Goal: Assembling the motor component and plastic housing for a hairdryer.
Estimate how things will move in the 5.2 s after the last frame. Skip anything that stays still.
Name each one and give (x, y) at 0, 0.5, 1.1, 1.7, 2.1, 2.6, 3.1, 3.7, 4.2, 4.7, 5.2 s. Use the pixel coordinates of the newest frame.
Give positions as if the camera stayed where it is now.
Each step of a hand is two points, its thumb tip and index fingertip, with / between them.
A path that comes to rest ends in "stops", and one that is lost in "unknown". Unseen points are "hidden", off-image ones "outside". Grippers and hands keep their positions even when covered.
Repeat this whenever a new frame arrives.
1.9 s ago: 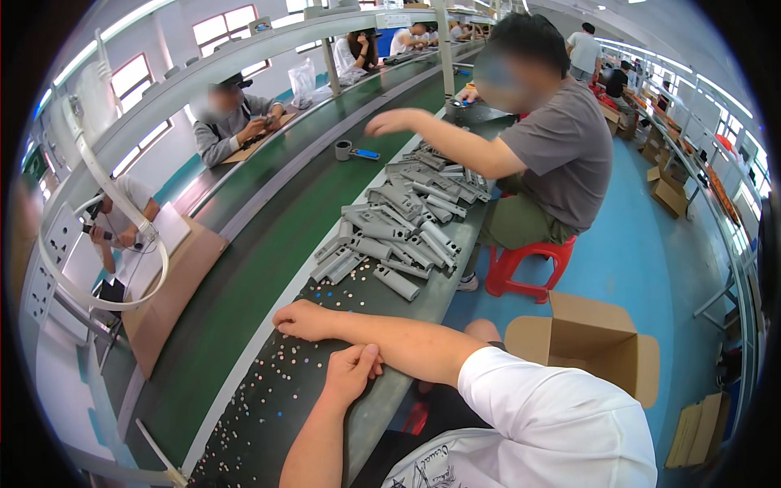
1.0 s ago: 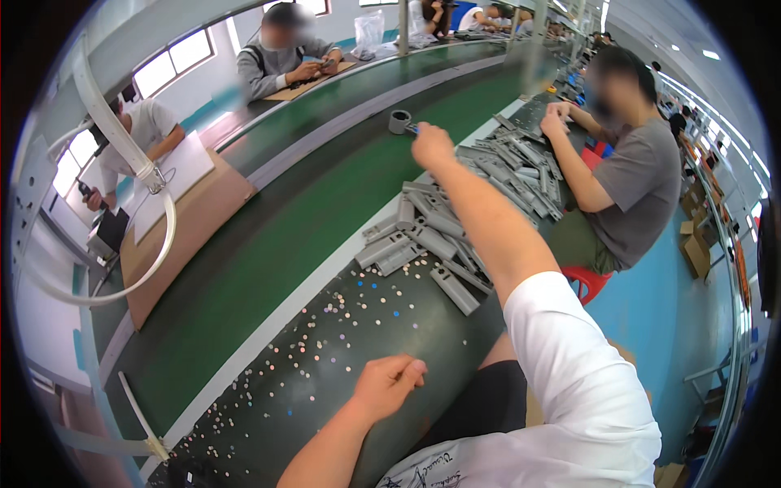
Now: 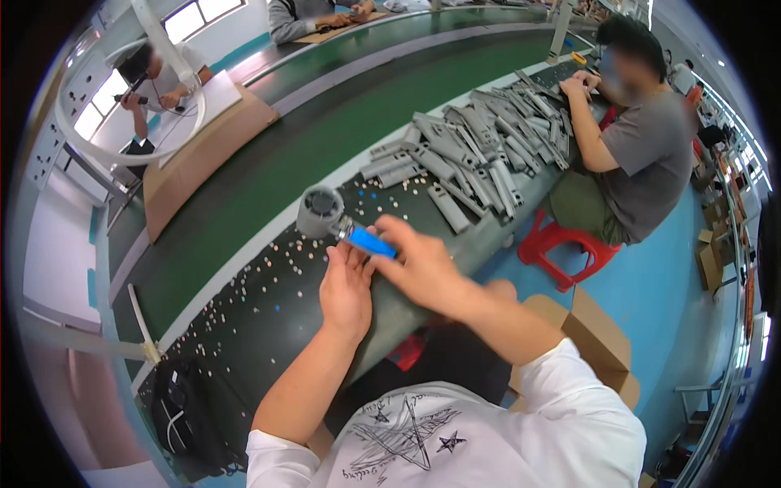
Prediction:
grey motor body with blue battery: (343, 228) (345, 350) (333, 359) (330, 355) (340, 346) (334, 349) (340, 358) (321, 366) (330, 369) (345, 368) (346, 369)
grey plastic handle cover: (449, 209) (452, 209) (415, 311) (386, 351) (387, 354) (372, 361) (381, 367) (379, 373) (386, 375) (394, 378) (391, 378)
left hand: (330, 246)/(358, 228) (339, 337)/(370, 311) (338, 354)/(358, 327) (341, 356)/(350, 325) (342, 358)/(349, 323) (340, 359)/(353, 326) (353, 370)/(357, 333) (306, 380)/(340, 332) (297, 396)/(345, 339) (314, 405)/(355, 341) (322, 403)/(358, 341)
right hand: (378, 262)/(380, 219) (459, 232)/(461, 214) (441, 336)/(435, 312) (414, 373)/(406, 357) (409, 380)/(403, 362) (399, 389)/(393, 369) (403, 390)/(397, 358) (408, 386)/(402, 357) (415, 392)/(406, 357) (426, 394)/(415, 359) (425, 395)/(412, 365)

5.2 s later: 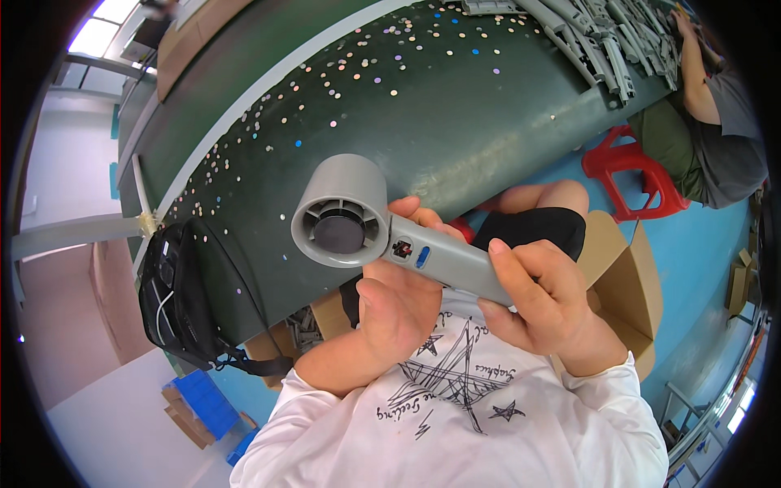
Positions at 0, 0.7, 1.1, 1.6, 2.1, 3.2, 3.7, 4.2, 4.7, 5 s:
grey motor body with blue battery: (386, 235) (381, 235) (391, 232) (380, 253) (376, 268) (423, 250) (435, 246) (442, 248) (440, 236) (448, 223)
grey plastic handle cover: (451, 262) (437, 263) (447, 257) (443, 277) (443, 288) (477, 277) (486, 267) (491, 272) (485, 260) (491, 251)
left hand: (336, 294)/(410, 193) (442, 278)/(413, 199) (434, 265)/(424, 196) (433, 297)/(430, 222) (439, 315)/(423, 237) (463, 286)/(351, 205) (470, 274)/(363, 205) (478, 284)/(374, 198) (475, 267)/(379, 194) (469, 250)/(393, 167)
right hand: (489, 296)/(493, 246) (460, 305)/(470, 264) (471, 303)/(483, 237) (474, 316)/(466, 258) (468, 315)/(479, 257) (489, 300)/(504, 255) (484, 287)/(504, 250) (489, 294)/(505, 254) (486, 284)/(503, 249) (494, 272)/(500, 247)

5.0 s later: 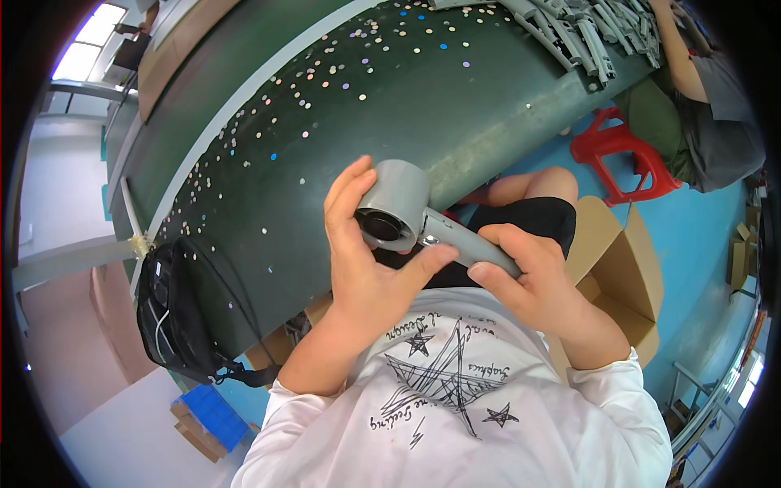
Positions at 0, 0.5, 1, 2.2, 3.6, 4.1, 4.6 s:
grey motor body with blue battery: (423, 224) (436, 231) (450, 219) (446, 211) (432, 235) (426, 248) (418, 263)
grey plastic handle cover: (470, 250) (477, 254) (480, 243) (478, 255) (475, 262) (470, 273) (464, 282)
left hand: (448, 250)/(362, 173) (452, 258)/(370, 168) (458, 237)/(400, 157) (436, 214)/(395, 146) (449, 270)/(359, 160) (448, 280)/(354, 186) (448, 295)/(345, 207)
right hand: (475, 271)/(481, 244) (477, 278)/(479, 247) (476, 250)/(476, 247) (502, 236)/(465, 281) (466, 284)/(475, 243) (474, 294)/(482, 248) (476, 302)/(483, 253)

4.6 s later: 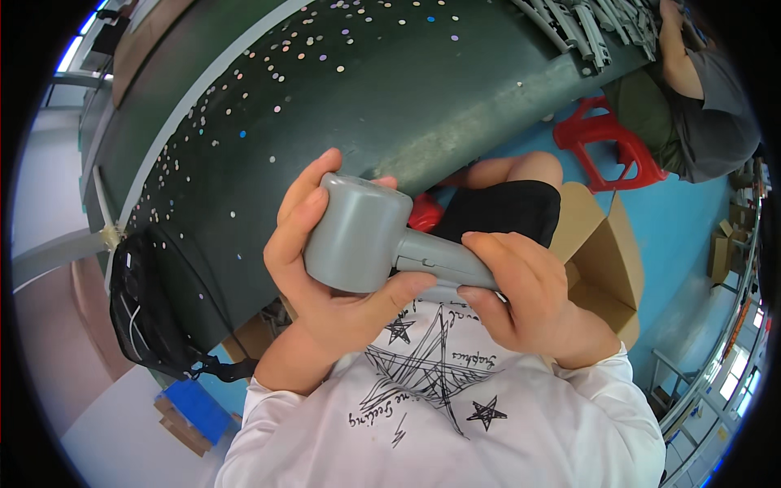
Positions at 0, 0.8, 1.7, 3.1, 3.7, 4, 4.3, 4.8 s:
grey motor body with blue battery: (399, 248) (390, 251) (384, 251) (362, 221) (401, 196) (382, 172) (319, 172) (371, 207)
grey plastic handle cover: (450, 268) (447, 269) (444, 263) (421, 240) (405, 215) (397, 202) (389, 189) (431, 226)
left hand: (433, 283)/(318, 184) (422, 296)/(295, 197) (428, 294)/(281, 213) (391, 237)/(278, 177) (425, 214)/(437, 211) (412, 189)/(421, 167) (337, 195)/(237, 140) (398, 245)/(295, 164)
right hand: (461, 290)/(471, 238) (456, 292)/(476, 243) (453, 280)/(479, 221) (438, 267)/(448, 220) (371, 192)/(359, 158) (374, 169)/(353, 142) (405, 223)/(400, 177) (443, 252)/(452, 201)

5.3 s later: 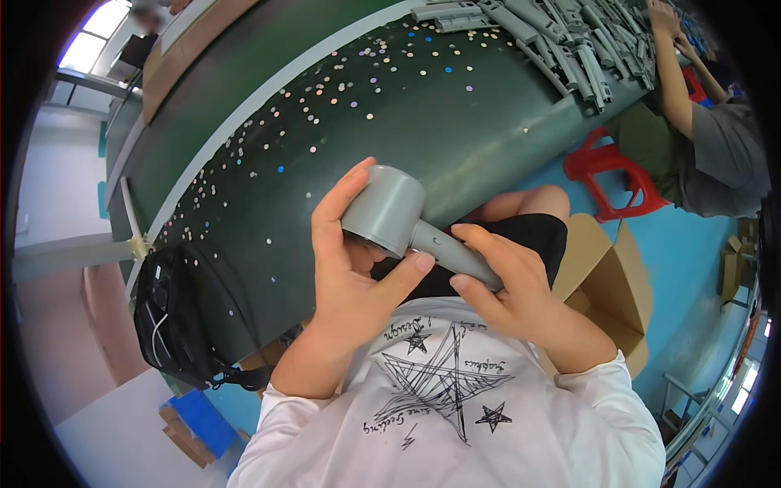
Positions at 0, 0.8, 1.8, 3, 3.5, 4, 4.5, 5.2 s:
grey motor body with blue battery: (415, 231) (402, 234) (442, 214) (430, 219) (445, 247) (419, 276) (397, 277) (383, 213)
grey plastic handle cover: (456, 260) (441, 260) (478, 260) (472, 268) (483, 291) (462, 291) (440, 293) (432, 228)
left hand: (425, 256)/(362, 177) (404, 254)/(347, 184) (459, 254)/(388, 151) (432, 265)/(314, 139) (444, 296)/(382, 162) (434, 321)/(381, 204) (412, 310)/(364, 221) (377, 239)/(306, 155)
right hand: (454, 279)/(459, 231) (442, 287)/(428, 257) (486, 238)/(433, 247) (468, 228)/(403, 254) (469, 270)/(440, 286) (453, 295)/(445, 298) (430, 297)/(440, 306) (440, 223)/(426, 213)

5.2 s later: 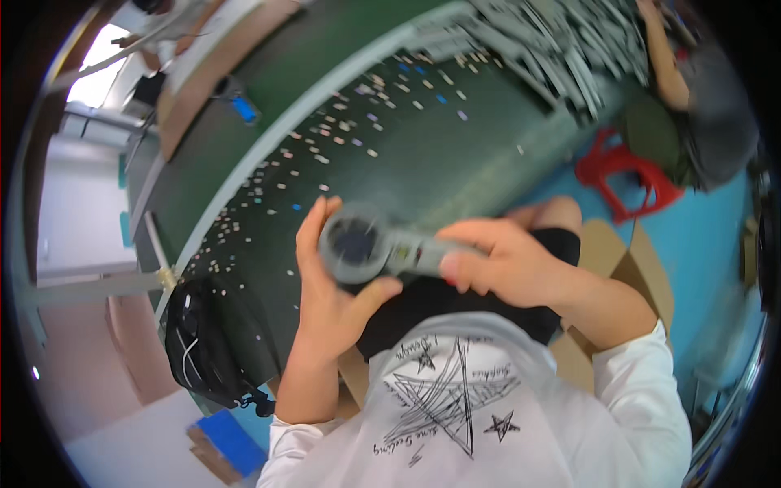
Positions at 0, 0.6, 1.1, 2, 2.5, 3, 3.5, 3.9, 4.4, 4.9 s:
grey motor body with blue battery: (390, 249) (435, 100) stops
grey plastic handle cover: (437, 259) (468, 120) stops
grey motor body with blue battery: (236, 98) (221, 99) (343, 187) (339, 243) (345, 244) (353, 262) (354, 268) (349, 275) (337, 283) (332, 282)
grey plastic handle cover: hidden hidden hidden (518, 115) (523, 117) (429, 264) (428, 270) (426, 274) stops
left hand: (387, 272)/(316, 201) (245, 108)/(232, 112) (336, 201)/(364, 177) (342, 247)/(373, 227) (341, 251)/(378, 234) (370, 263)/(389, 227) (370, 269)/(391, 230) (378, 276)/(393, 236) (383, 283)/(390, 240) (386, 288)/(388, 244)
right hand: (442, 255)/(431, 245) (493, 131)/(500, 96) (494, 125)/(496, 101) (515, 92)/(507, 89) (522, 135)/(531, 106) (448, 291)/(437, 258) (447, 296)/(434, 266) (444, 301)/(431, 271) stops

